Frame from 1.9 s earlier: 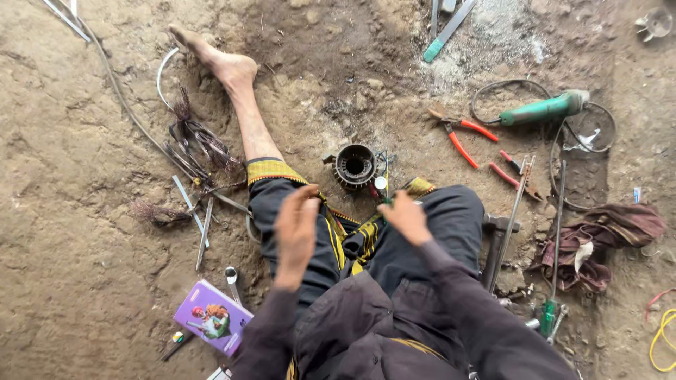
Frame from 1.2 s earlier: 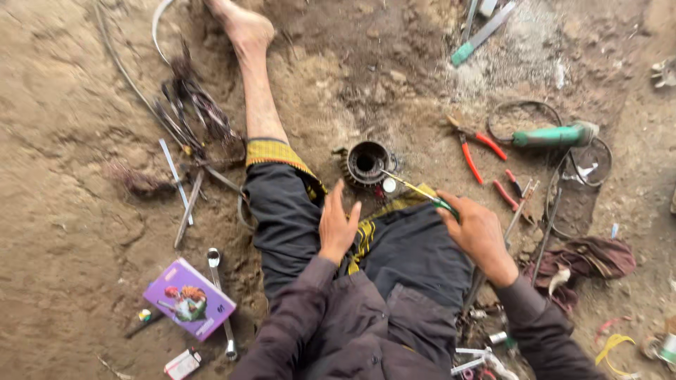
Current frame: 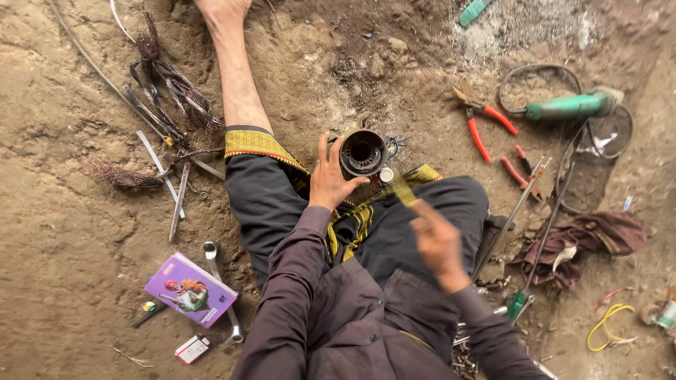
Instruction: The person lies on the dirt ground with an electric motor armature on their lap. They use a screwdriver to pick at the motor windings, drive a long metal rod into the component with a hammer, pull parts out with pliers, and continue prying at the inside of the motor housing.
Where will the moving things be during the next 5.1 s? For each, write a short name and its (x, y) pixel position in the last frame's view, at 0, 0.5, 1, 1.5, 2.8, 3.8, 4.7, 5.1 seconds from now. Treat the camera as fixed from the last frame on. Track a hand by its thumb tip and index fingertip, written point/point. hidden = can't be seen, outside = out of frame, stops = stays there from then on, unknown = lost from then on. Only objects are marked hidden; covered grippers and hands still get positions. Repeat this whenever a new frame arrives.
small yellow-shafted screwdriver with green handle: (406, 194) (414, 201) (413, 173) (412, 178) (395, 191) (379, 164) (363, 184) (364, 180)
left hand: (367, 182)/(340, 137) (368, 181)/(340, 136) (373, 180)/(356, 121) (372, 181)/(367, 120) (367, 181)/(361, 119) (375, 170)/(359, 96) (355, 173)/(356, 113) (353, 177)/(356, 115)
right hand: (416, 223)/(419, 205) (425, 224)/(428, 204) (425, 188)/(422, 176) (428, 202)/(422, 182) (403, 216)/(402, 196) (386, 177)/(385, 156) (367, 215)/(371, 190) (365, 201)/(368, 180)

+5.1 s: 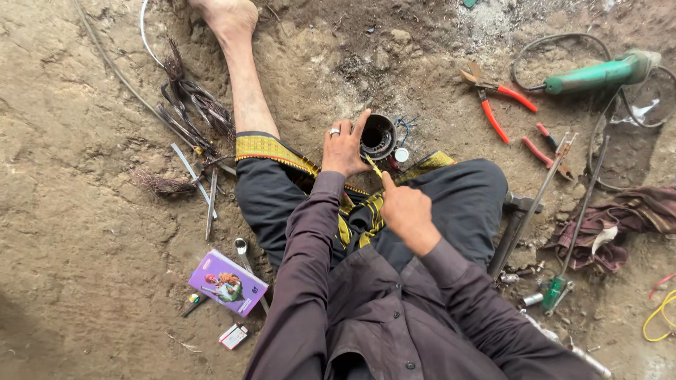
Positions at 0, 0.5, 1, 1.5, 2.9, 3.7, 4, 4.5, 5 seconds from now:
round metal motor housing: (376, 136) (378, 137) (379, 141) (383, 136) (388, 146) (387, 136) (387, 140) (394, 138) (396, 134)
small yellow-shafted screwdriver with green handle: (379, 173) (381, 175) (372, 176) (407, 176) (414, 181) (430, 161) (422, 162) (432, 161) (446, 161)
left hand: (370, 171)/(367, 110) (370, 170)/(368, 110) (376, 171)/(376, 109) (392, 162)/(358, 108) (393, 168)/(368, 116) (388, 166)/(368, 108) (382, 171)/(371, 112) (375, 158)/(395, 103) (400, 173)/(384, 106)
right hand: (382, 194)/(384, 173) (391, 198)/(390, 170) (378, 203)/(376, 171) (417, 200)/(412, 178) (427, 202)/(423, 182) (445, 180)/(439, 166) (439, 179)/(433, 168) (445, 177)/(446, 166) (452, 178)/(450, 160)

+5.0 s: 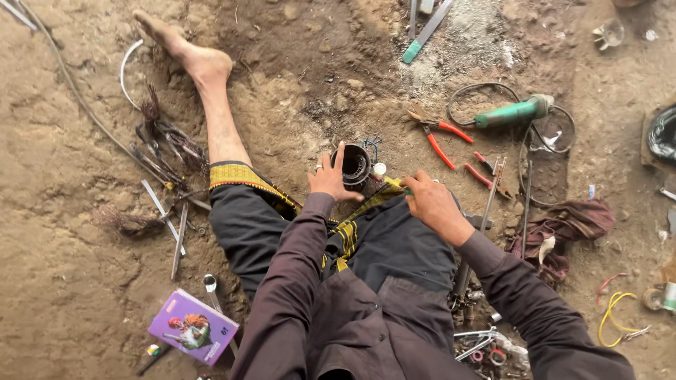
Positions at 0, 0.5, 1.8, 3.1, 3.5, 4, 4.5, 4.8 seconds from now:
round metal motor housing: (354, 166) (352, 167) (354, 159) (355, 160) (359, 163) (365, 163) (340, 181) (337, 180)
small yellow-shafted screwdriver with green handle: (398, 184) (379, 176) (358, 136) (380, 185) (410, 182) (412, 200) (378, 206) (379, 202)
left hand: (360, 201)/(342, 142) (363, 191)/(335, 144) (363, 186)/(330, 140) (360, 187)/(332, 141) (363, 189)/(340, 143) (366, 191)/(350, 143) (315, 187)/(337, 158) (342, 207)/(298, 174)
right hand: (404, 198)/(401, 183) (388, 183)/(386, 177) (346, 87)/(354, 105) (370, 202)/(374, 202) (416, 204)/(415, 196) (420, 224)/(418, 217) (391, 222)/(390, 208) (392, 216)/(390, 204)

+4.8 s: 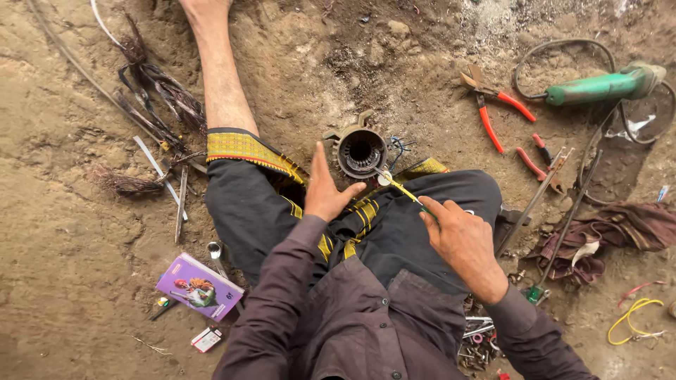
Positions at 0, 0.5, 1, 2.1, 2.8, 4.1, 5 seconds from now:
round metal motor housing: (361, 153) (366, 151) (354, 116) (283, 79) (324, 87) (350, 164) (356, 163)
small yellow-shafted screwdriver with green handle: (409, 194) (415, 200) (454, 228) (426, 210) (430, 206) (398, 194) (386, 190)
left hand: (363, 185)/(314, 141) (376, 186)/(361, 148) (369, 143)/(354, 122) (261, 77)/(245, 40) (317, 118)/(298, 99) (338, 177)/(320, 151) (328, 137)/(332, 141)
right hand: (422, 214)/(422, 198) (427, 219)/(428, 202) (465, 249)/(468, 232) (436, 229)/(439, 214) (436, 224)/(441, 210) (414, 217)/(412, 200) (396, 216)/(397, 202)

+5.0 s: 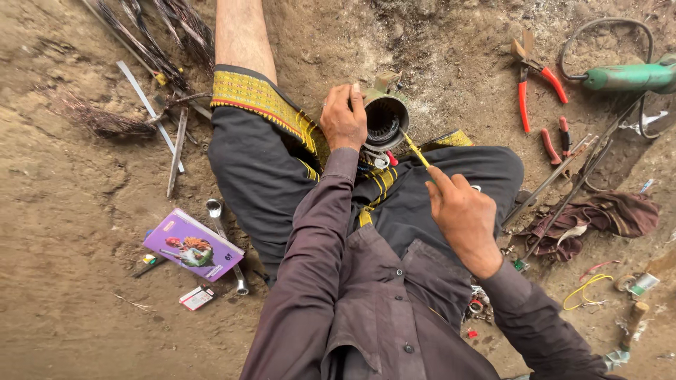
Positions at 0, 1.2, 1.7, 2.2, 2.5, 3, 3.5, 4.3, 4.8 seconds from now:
round metal motor housing: (382, 122) (378, 116) (380, 115) (372, 109) (384, 112) (384, 108) (378, 115) (380, 111) (384, 98)
small yellow-shafted screwdriver with green handle: (421, 157) (414, 175) (418, 156) (385, 111) (420, 138) (428, 144) (386, 159) (388, 181) (383, 149)
left hand: (356, 89)/(357, 94) (352, 81)/(355, 88) (355, 79)/(357, 85) (345, 76)/(346, 79) (367, 78)/(359, 81) (364, 79)/(365, 81) (373, 76)/(369, 76) (368, 116)/(356, 73) (374, 94)/(363, 58)
right hand: (428, 187)/(432, 171) (408, 183)/(409, 171) (404, 136)/(412, 134) (375, 88)/(394, 81) (406, 130)/(417, 124) (400, 120)/(398, 141) (351, 169)/(367, 168) (350, 195)/(354, 183) (324, 171)/(326, 159)

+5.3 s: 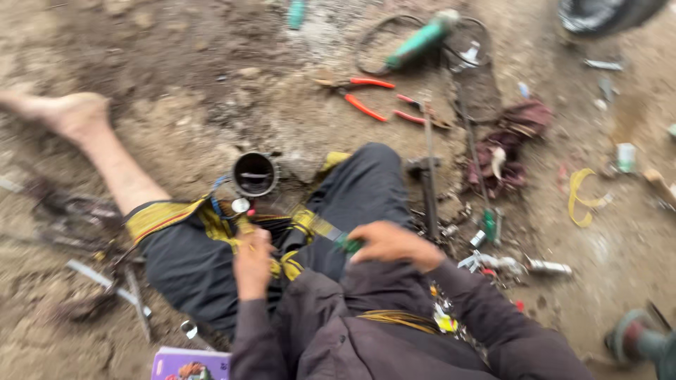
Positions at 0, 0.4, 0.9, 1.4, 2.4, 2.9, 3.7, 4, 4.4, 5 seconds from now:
round metal motor housing: (255, 174) (255, 175) (256, 169) (258, 161) (249, 156) stops
small yellow-shafted screwdriver with green handle: (332, 233) (434, 233) (419, 192) (402, 160) stops
long steel screwdriver with green handle: (475, 158) (475, 158) (475, 158) (478, 163) (294, 169) (245, 281) (232, 254) (233, 248) (236, 243) (230, 248)
left hand: (263, 231)/(253, 224) (255, 187)/(238, 180) (248, 177)/(243, 172) (249, 168)/(239, 165) (260, 300)/(257, 282) outside (198, 355)/(204, 357) (195, 343)/(203, 355) (198, 344)/(203, 350) (195, 348)/(202, 360)
right hand: (353, 261)/(346, 241) (415, 256)/(427, 238) (402, 215)/(409, 199) (483, 190)/(512, 178) (267, 235)/(262, 237) (243, 222)/(233, 233) (228, 195)/(225, 207) (227, 198)/(226, 208) (359, 185)/(353, 184) (268, 177)/(268, 165)

